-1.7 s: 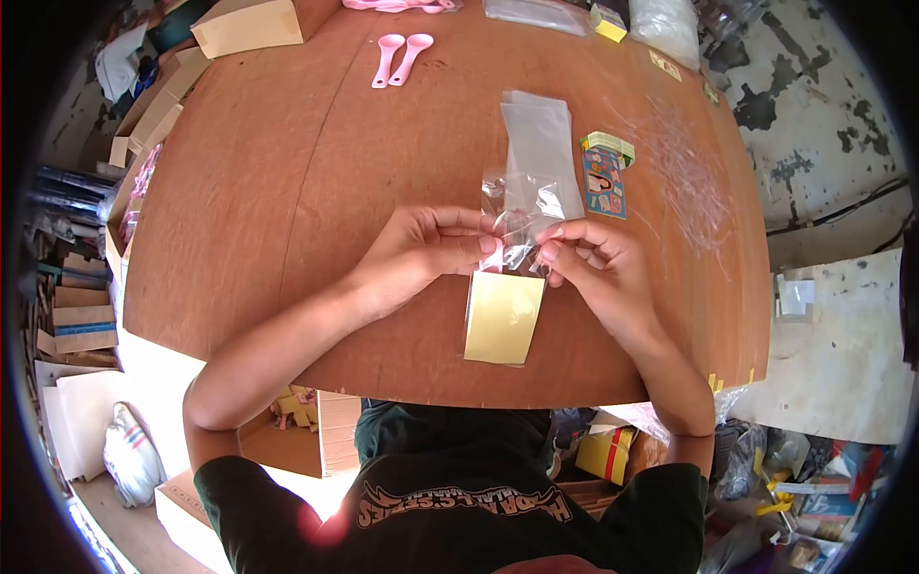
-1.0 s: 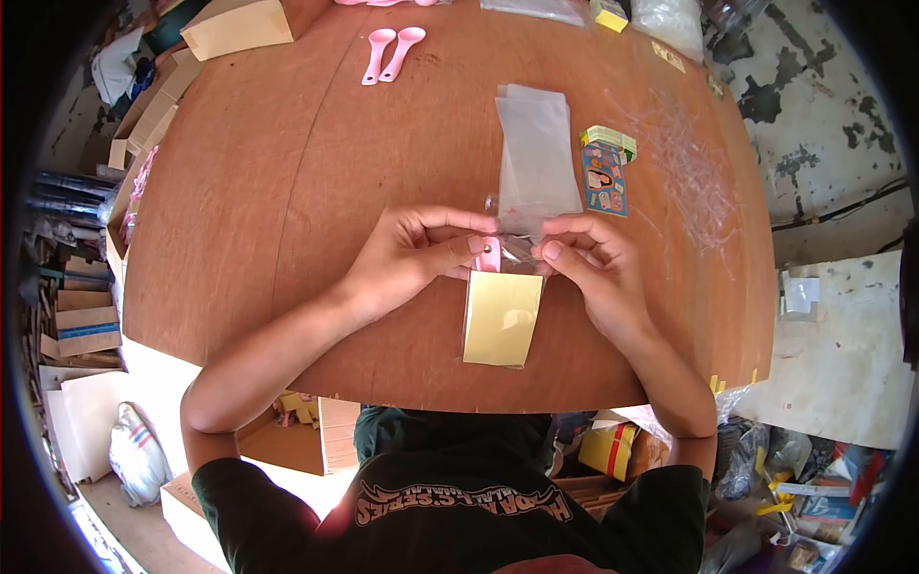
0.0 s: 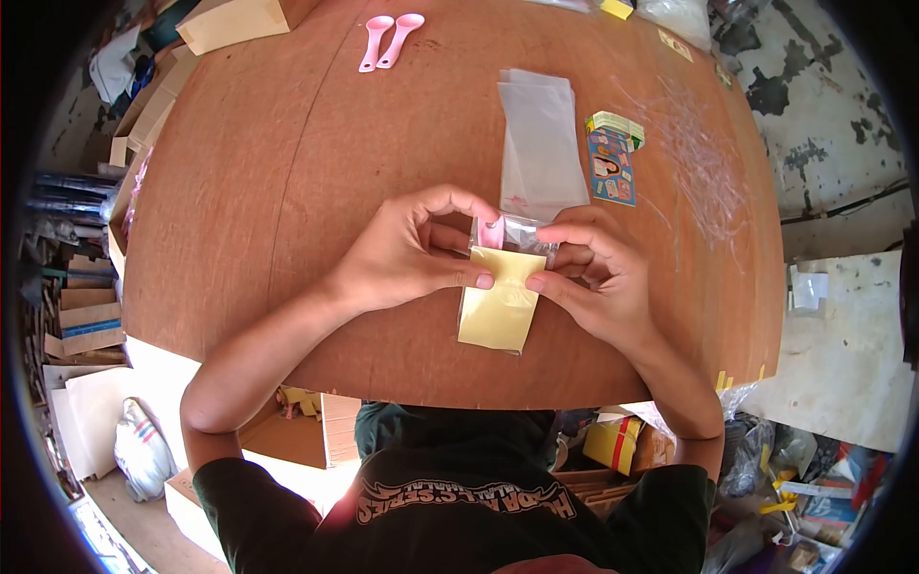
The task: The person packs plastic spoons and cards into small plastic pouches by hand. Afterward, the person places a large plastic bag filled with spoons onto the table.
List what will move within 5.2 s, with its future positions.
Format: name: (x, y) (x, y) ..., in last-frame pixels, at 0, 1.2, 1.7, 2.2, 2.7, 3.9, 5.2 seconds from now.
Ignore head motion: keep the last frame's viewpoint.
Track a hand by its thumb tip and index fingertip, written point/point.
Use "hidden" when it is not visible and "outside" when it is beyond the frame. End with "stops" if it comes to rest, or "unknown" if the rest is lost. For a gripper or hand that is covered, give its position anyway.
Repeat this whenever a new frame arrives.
clear plastic pouch: (541, 143) (545, 152) (548, 152) (556, 150) (549, 151) (528, 312) (469, 320)
blue printed card with yellow back: (612, 168) (612, 168) (612, 168) (612, 168) (612, 168) (612, 168) (592, 210)
left hand: (493, 268)/(497, 216) outside (435, 456)/(458, 465) (513, 263)/(532, 234) (507, 253)/(517, 240) (507, 293)/(518, 272) (520, 266)/(528, 265)
right hand: (536, 271)/(539, 231) (568, 207)/(570, 200) (591, 185)/(588, 179) (591, 189)/(594, 187) (575, 190)/(579, 194) (605, 227)/(614, 203) (655, 209)/(656, 195)

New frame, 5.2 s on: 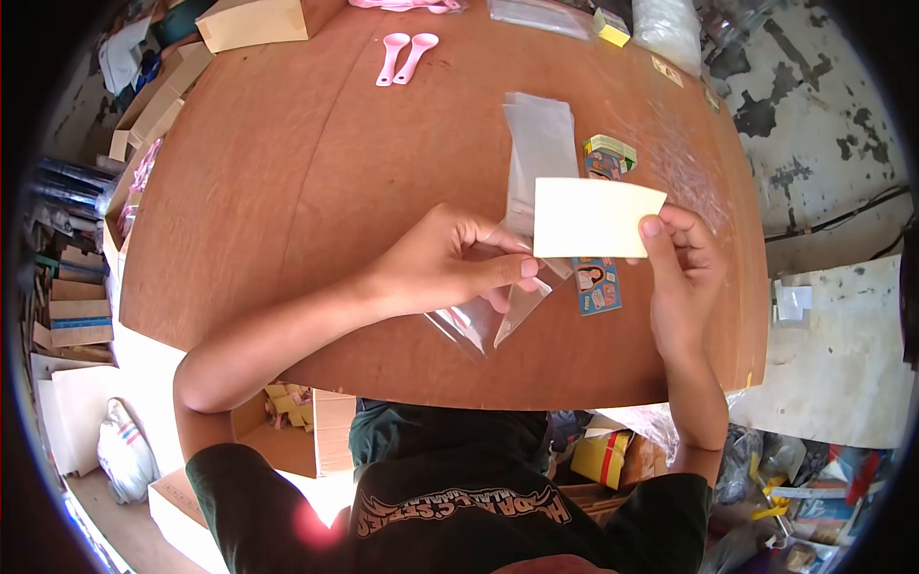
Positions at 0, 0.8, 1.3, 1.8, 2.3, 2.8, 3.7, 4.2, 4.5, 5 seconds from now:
clear plastic pouch: (485, 313) (485, 319) (488, 330) (526, 293) (575, 250) (459, 263) (491, 265) (523, 276) (529, 283) (520, 302)
blue printed card with yellow back: (595, 218) (597, 237) (550, 290) (519, 289) (547, 275) (441, 284) (471, 287) (506, 298) (511, 301) (493, 326)
pink plastic spoon: (414, 57) (414, 57) (414, 57) (414, 57) (414, 57) (414, 57) (614, 138) (572, 194) (560, 212) (539, 271)
left hand: (531, 266)/(536, 267) (537, 286)/(539, 284) (543, 305)/(536, 305) (570, 270)/(567, 250) (595, 290)/(611, 231) (480, 259)/(493, 215) (508, 271)/(521, 223) (544, 285)/(551, 236) (549, 242)/(551, 240) (537, 257)/(549, 218)
right hand: (647, 219)/(647, 207) (646, 232)/(641, 224) (594, 266)/(595, 255) (588, 269)/(576, 254) (577, 277)/(556, 265) (447, 65)/(429, 53) (617, 133)/(653, 77) (589, 184)/(611, 126) (568, 205)/(585, 153) (573, 228)/(584, 213)

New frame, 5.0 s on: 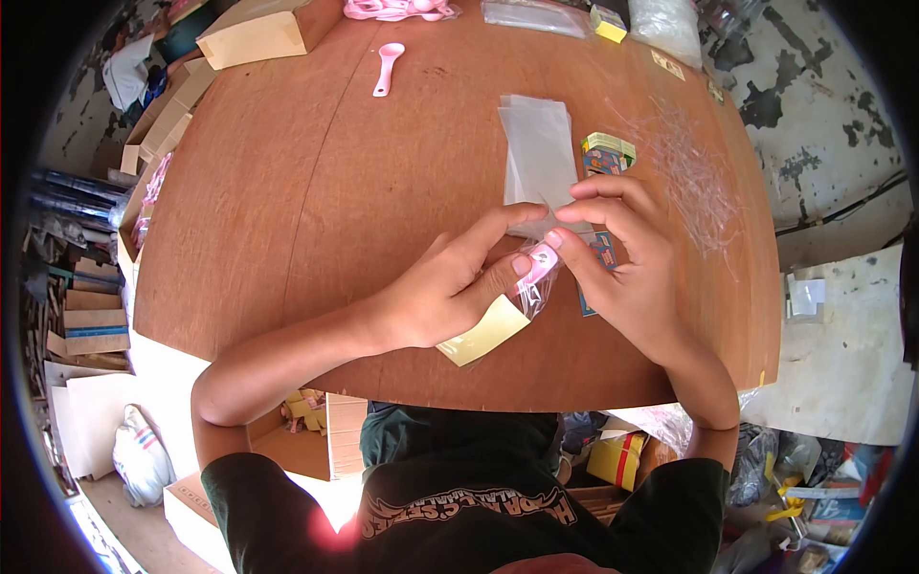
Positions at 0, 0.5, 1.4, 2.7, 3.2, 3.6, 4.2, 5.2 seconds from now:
clear plastic pouch: (510, 304) (514, 316) (520, 311) (557, 332) (562, 278) (538, 241) (560, 159) (505, 237)
blue printed card with yellow back: (482, 329) (484, 345) (481, 340) (510, 369) (555, 317) (523, 276) (560, 177) (502, 273)
pink plastic spoon: (531, 273) (534, 292) (531, 294) (563, 328) (578, 302) (555, 248) (583, 177) (521, 230)
thin adhesive backing strip: hidden hidden hidden (593, 241) (796, 236) (741, 195) hidden hidden
left hand: (526, 259)/(539, 219) (527, 284)/(553, 225) (550, 245)/(561, 223) (563, 287)/(599, 250) (544, 259)/(566, 204) (512, 199)/(526, 152) (549, 237)/(521, 72) (491, 200)/(503, 195)
right hand: (561, 228)/(571, 213) (560, 239)/(562, 210) (587, 229)/(599, 209) (619, 259)/(634, 250) (843, 215)/(822, 218) (755, 177)/(756, 166) (611, 142)/(614, 132) (544, 206)/(532, 204)

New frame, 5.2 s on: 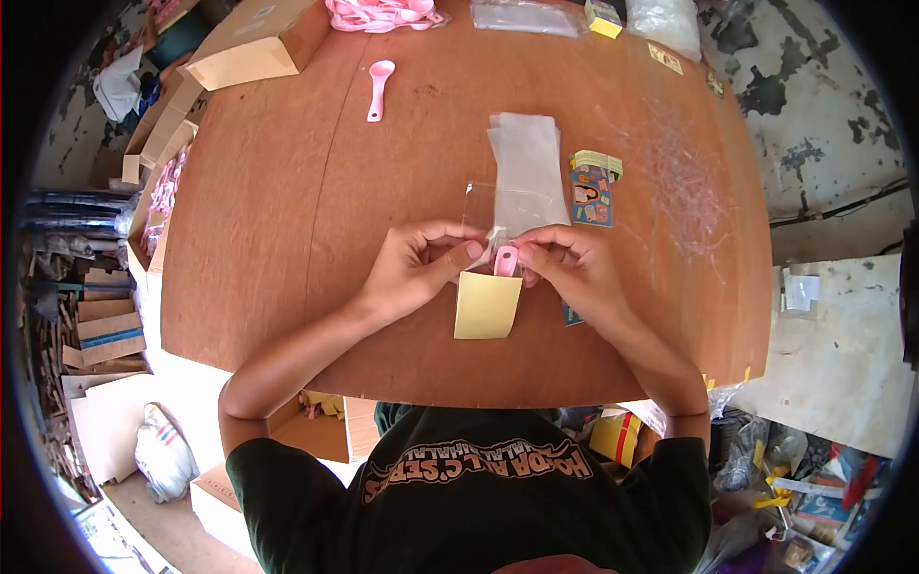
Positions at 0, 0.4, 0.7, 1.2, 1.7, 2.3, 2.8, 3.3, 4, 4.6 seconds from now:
clear plastic pouch: (491, 268) (490, 269) (486, 281) (484, 286) (482, 287) (477, 280) (284, 410) hidden hidden hidden
clear plastic pouch: (528, 175) (528, 175) (528, 175) (528, 175) (528, 175) (528, 175) (531, 187) (528, 186) (523, 208) (532, 155)
blue printed card with yellow back: (572, 311) (572, 311) (572, 311) (572, 311) (572, 311) (572, 311) (572, 311) (572, 311) (578, 297) (574, 238)
left hand: (475, 245)/(487, 237) (465, 236)/(478, 226) (457, 233)/(475, 223) (445, 246)/(469, 242) (469, 250)/(472, 246) (462, 276)/(469, 230) (262, 429)/(253, 389) (431, 318)/(458, 282) (520, 222)/(527, 213) (520, 179)/(526, 160)
right hand: (522, 246)/(514, 241) (529, 238)/(518, 230) (529, 243)/(517, 236) (529, 250)/(514, 244) (519, 257)/(515, 248) (511, 267)/(519, 237) (576, 242)/(574, 228) (550, 227)/(549, 226) (582, 289)/(587, 261) (642, 343)/(645, 335)

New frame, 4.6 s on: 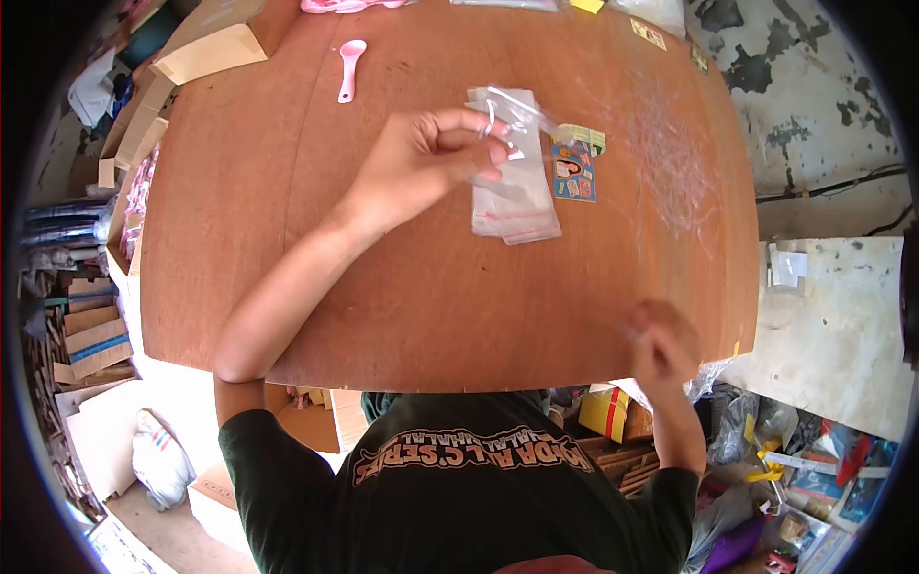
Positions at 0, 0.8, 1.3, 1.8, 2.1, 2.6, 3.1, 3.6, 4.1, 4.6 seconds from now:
clear plastic pouch: (511, 129) (503, 163) (507, 153) (515, 157) (488, 160) (497, 163) (489, 158) (494, 142) (505, 137) (508, 136)
blue printed card with yellow back: (558, 215) (540, 102) (495, 148) (481, 183) (442, 198) (439, 202) (448, 197) (467, 181) (487, 165) (478, 172)
pink plastic spoon: (349, 69) (349, 69) (349, 69) (349, 69) (349, 69) (335, 63) (625, 48) (602, 53) (540, 76) (521, 113)
left hand: (499, 154)/(505, 134) (527, 105)/(534, 77) (526, 110)/(538, 83) (542, 132)/(553, 92) (497, 145)/(512, 93) (503, 145)/(520, 96) (515, 151)/(523, 103) (528, 141)/(530, 94) (542, 139)/(533, 84) (539, 130)/(541, 54)
right hand: (632, 322)/(635, 314) (593, 87)/(597, 64) (552, 120)/(542, 99) (530, 167)/(516, 153) (543, 56)/(526, 54) (338, 83)/(334, 85) (633, 27)/(631, 23) (645, 30)/(641, 22) (561, 53)/(585, 19) (580, 70)/(581, 52)

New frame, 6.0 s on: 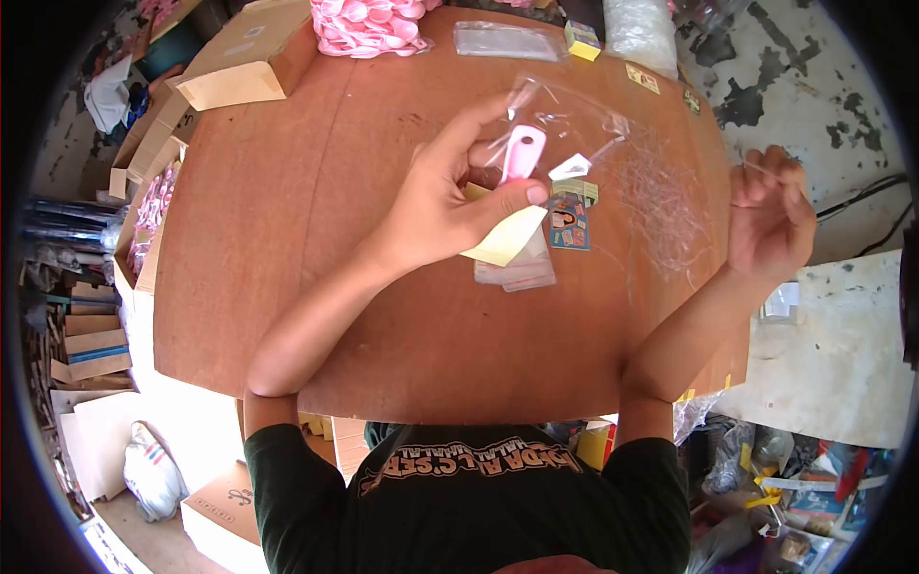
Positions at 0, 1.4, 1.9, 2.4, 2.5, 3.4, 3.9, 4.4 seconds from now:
clear plastic pouch: (531, 172) (542, 203) (490, 285) (485, 285) (487, 284) (483, 297) stops
blue printed card with yellow back: (503, 227) (527, 237) (487, 324) (484, 313) (486, 309) (482, 309) stops
pink plastic spoon: (517, 166) (519, 203) (475, 284) (471, 275) (472, 270) (470, 264) stops
left hand: (538, 194)/(532, 104) (538, 226)/(541, 206) (480, 261)/(494, 258) (459, 247)/(483, 244) (454, 242)/(477, 237) (454, 252)/(473, 250) (449, 256)/(471, 253) (466, 263)/(471, 254)
right hand: (780, 172)/(774, 149) (625, 132)/(574, 123) (507, 268)/(502, 261) (511, 256)/(503, 244) (516, 251)/(508, 238) (522, 259)/(508, 255) (525, 264)/(504, 260) (518, 269)/(503, 260)

